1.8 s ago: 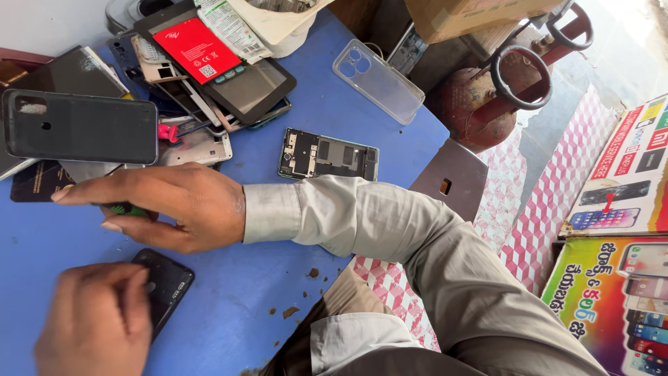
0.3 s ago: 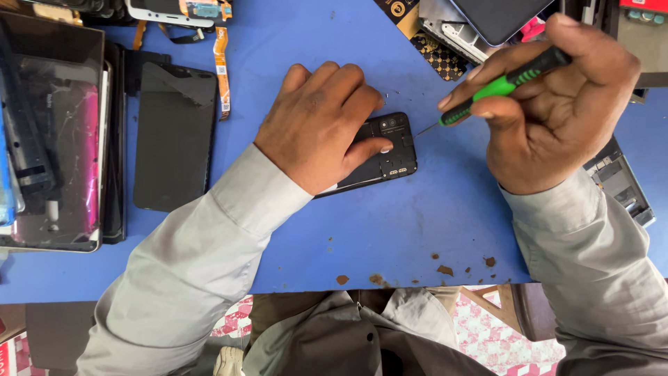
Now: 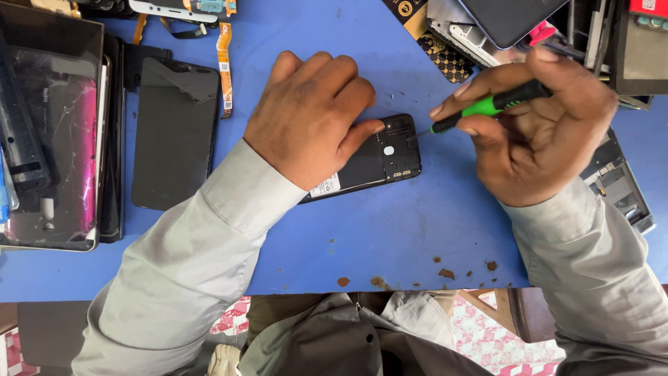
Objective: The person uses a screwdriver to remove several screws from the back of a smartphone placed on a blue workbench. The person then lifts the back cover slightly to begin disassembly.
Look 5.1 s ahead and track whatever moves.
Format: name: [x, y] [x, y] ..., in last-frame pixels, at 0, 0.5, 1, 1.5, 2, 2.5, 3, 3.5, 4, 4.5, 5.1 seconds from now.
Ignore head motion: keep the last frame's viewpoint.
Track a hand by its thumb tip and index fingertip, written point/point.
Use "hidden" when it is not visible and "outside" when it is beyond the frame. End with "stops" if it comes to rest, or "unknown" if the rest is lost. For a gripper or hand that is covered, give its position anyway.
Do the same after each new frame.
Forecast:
green and black screwdriver: [484, 108] [469, 113] [450, 124] [451, 116] [480, 101] [442, 123] [439, 123] [435, 124] [432, 130] [441, 144] [422, 162]
left hand: [378, 130]/[362, 109] [379, 132]/[363, 115] [380, 133]/[369, 112] [381, 134]/[367, 114] [375, 138]/[367, 120] [367, 122]/[366, 120] stops
right hand: [465, 117]/[541, 55] [451, 125]/[507, 67] [434, 143]/[469, 104] [450, 122]/[466, 89] [479, 109]/[533, 54] [447, 123]/[472, 75] [446, 122]/[477, 82] [437, 135]/[468, 92] [427, 137]/[459, 105] [440, 158]/[459, 100] [412, 182]/[415, 148]

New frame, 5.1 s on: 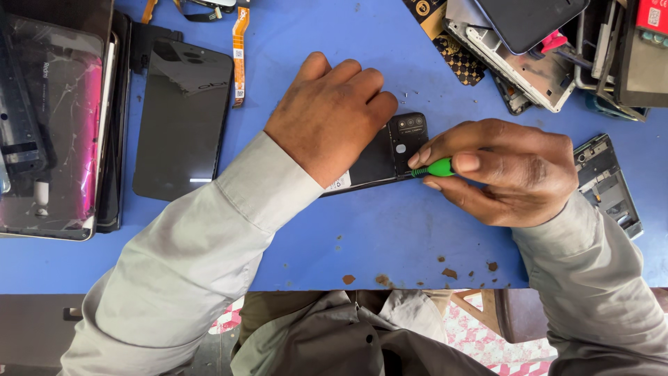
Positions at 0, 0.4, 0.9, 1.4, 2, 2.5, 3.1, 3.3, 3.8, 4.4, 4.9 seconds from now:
green and black screwdriver: [440, 167] [430, 184] [438, 167] [433, 176] [434, 184] [435, 164] [433, 165] [431, 167] [426, 171] [498, 120] [515, 111]
black smartphone with exposed back: [377, 157] [378, 157] [377, 157] [378, 156] [378, 156] [377, 155] [378, 155] [376, 155] [376, 155] [399, 151] [397, 147]
left hand: [374, 120]/[375, 117] [373, 120]/[374, 117] [375, 121]/[376, 118] [376, 119]/[376, 115] [376, 119]/[374, 114] [377, 121]/[373, 117] [382, 126]/[375, 117] [381, 127]/[374, 116] [384, 127]/[375, 116] [399, 196]/[416, 109] [383, 180]/[412, 89]
right hand: [425, 186]/[441, 153] [419, 211]/[430, 196] [426, 201]/[447, 162] [417, 203]/[438, 182] [445, 192]/[441, 191] [428, 193]/[446, 151] [425, 173]/[440, 148] [419, 192]/[428, 168] [421, 191]/[436, 157] [475, 130]/[546, 61] [493, 112]/[578, 56]

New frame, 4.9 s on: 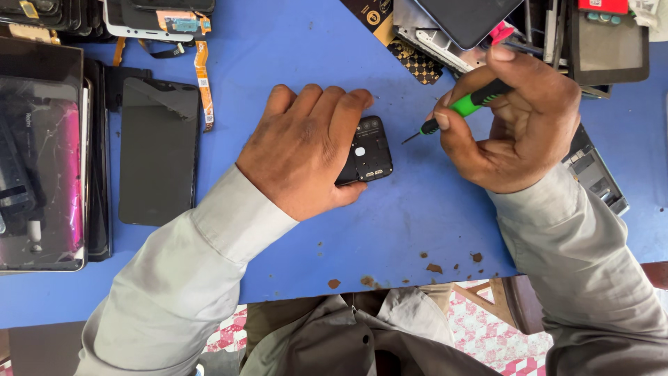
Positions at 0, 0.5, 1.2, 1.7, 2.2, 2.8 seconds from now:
green and black screwdriver: [462, 107] [431, 134] [420, 140] [411, 151] [409, 156] [396, 158]
black smartphone with exposed back: [361, 154] [346, 144] stops
left hand: [355, 186]/[364, 98] [344, 178]/[346, 82] [345, 179]/[343, 95] [347, 179]/[340, 103] [347, 179]/[340, 106] [347, 177]/[338, 109]
right hand: [446, 110]/[504, 49] [415, 142]/[453, 87] [401, 142]/[417, 103] [385, 171]/[412, 119] [385, 181]/[413, 137] [389, 183]/[381, 169]

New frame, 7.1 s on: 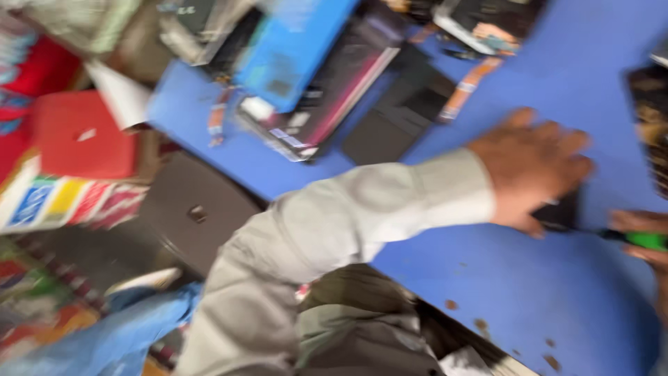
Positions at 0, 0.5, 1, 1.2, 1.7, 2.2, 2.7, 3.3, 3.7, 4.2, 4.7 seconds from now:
green and black screwdriver: [645, 240] [658, 256] [661, 247] [659, 249] outside [600, 260] [591, 261] [584, 259] [585, 257] [577, 266] [554, 282]
black smartphone with exposed back: [559, 211] [555, 210] [556, 210] [555, 210] [555, 211] [554, 212] [554, 212] [553, 212] [553, 212] [551, 216] [535, 222]
left hand: [530, 234]/[587, 171] [526, 239]/[565, 179] [527, 241]/[568, 178] [526, 242]/[567, 178] [524, 242]/[566, 179] [524, 241]/[566, 179] [525, 241]/[564, 178] [525, 239]/[565, 177] [524, 241]/[564, 177] [516, 240]/[566, 184] [498, 239]/[560, 198]
right hand: [642, 247]/[614, 225] [644, 266]/outside [646, 252]/outside [628, 254]/outside outside [601, 262]/[598, 239] [584, 269]/[589, 248] [583, 269]/[594, 244] [584, 267]/[598, 244] [578, 277]/[586, 243] [561, 281]/[568, 260]

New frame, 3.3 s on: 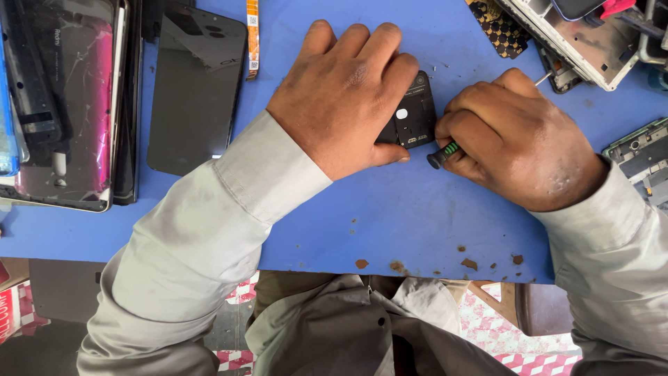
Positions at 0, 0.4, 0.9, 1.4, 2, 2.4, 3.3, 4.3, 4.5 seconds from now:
green and black screwdriver: [447, 151] [447, 149] [442, 163] [428, 190] [473, 109] [547, 83] [529, 135] [477, 116] [471, 117]
black smartphone with exposed back: [404, 116] [404, 116] [403, 122] [391, 136] [393, 137] [395, 136] [407, 135] [401, 138] [402, 137]
left hand: [395, 155]/[396, 75] [395, 157]/[395, 75] [387, 160]/[399, 83] [370, 168]/[400, 101] [369, 168]/[394, 97] [372, 166]/[392, 91] [388, 178]/[429, 54] [379, 176]/[388, 92] [378, 176]/[390, 92]
right hand: [451, 161]/[447, 134] [451, 158]/[450, 132] [449, 172]/[439, 137] [435, 184]/[429, 163] [472, 112]/[469, 99] [530, 77]/[519, 56] [509, 183]/[542, 77] [452, 131]/[536, 65] [448, 133]/[526, 65]

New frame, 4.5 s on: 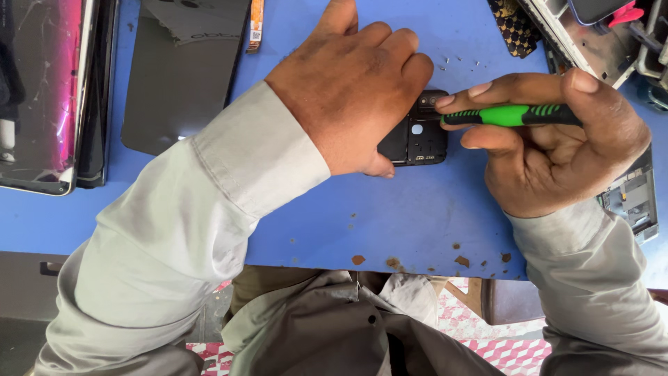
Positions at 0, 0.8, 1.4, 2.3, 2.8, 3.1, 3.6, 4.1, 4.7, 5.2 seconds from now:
green and black screwdriver: [501, 116] [467, 106] [469, 116] [605, 70] [530, 106] [525, 110] [503, 123] [517, 111] [512, 112] [569, 85]
right hand: [464, 131]/[585, 65] [425, 132]/[496, 69] [438, 135]/[487, 83] [517, 97]/outside [490, 121]/[610, 48] [481, 126]/[593, 57] [462, 151]/[518, 110] [486, 144]/[552, 88] [495, 151]/[527, 112] [562, 83]/[627, 18]

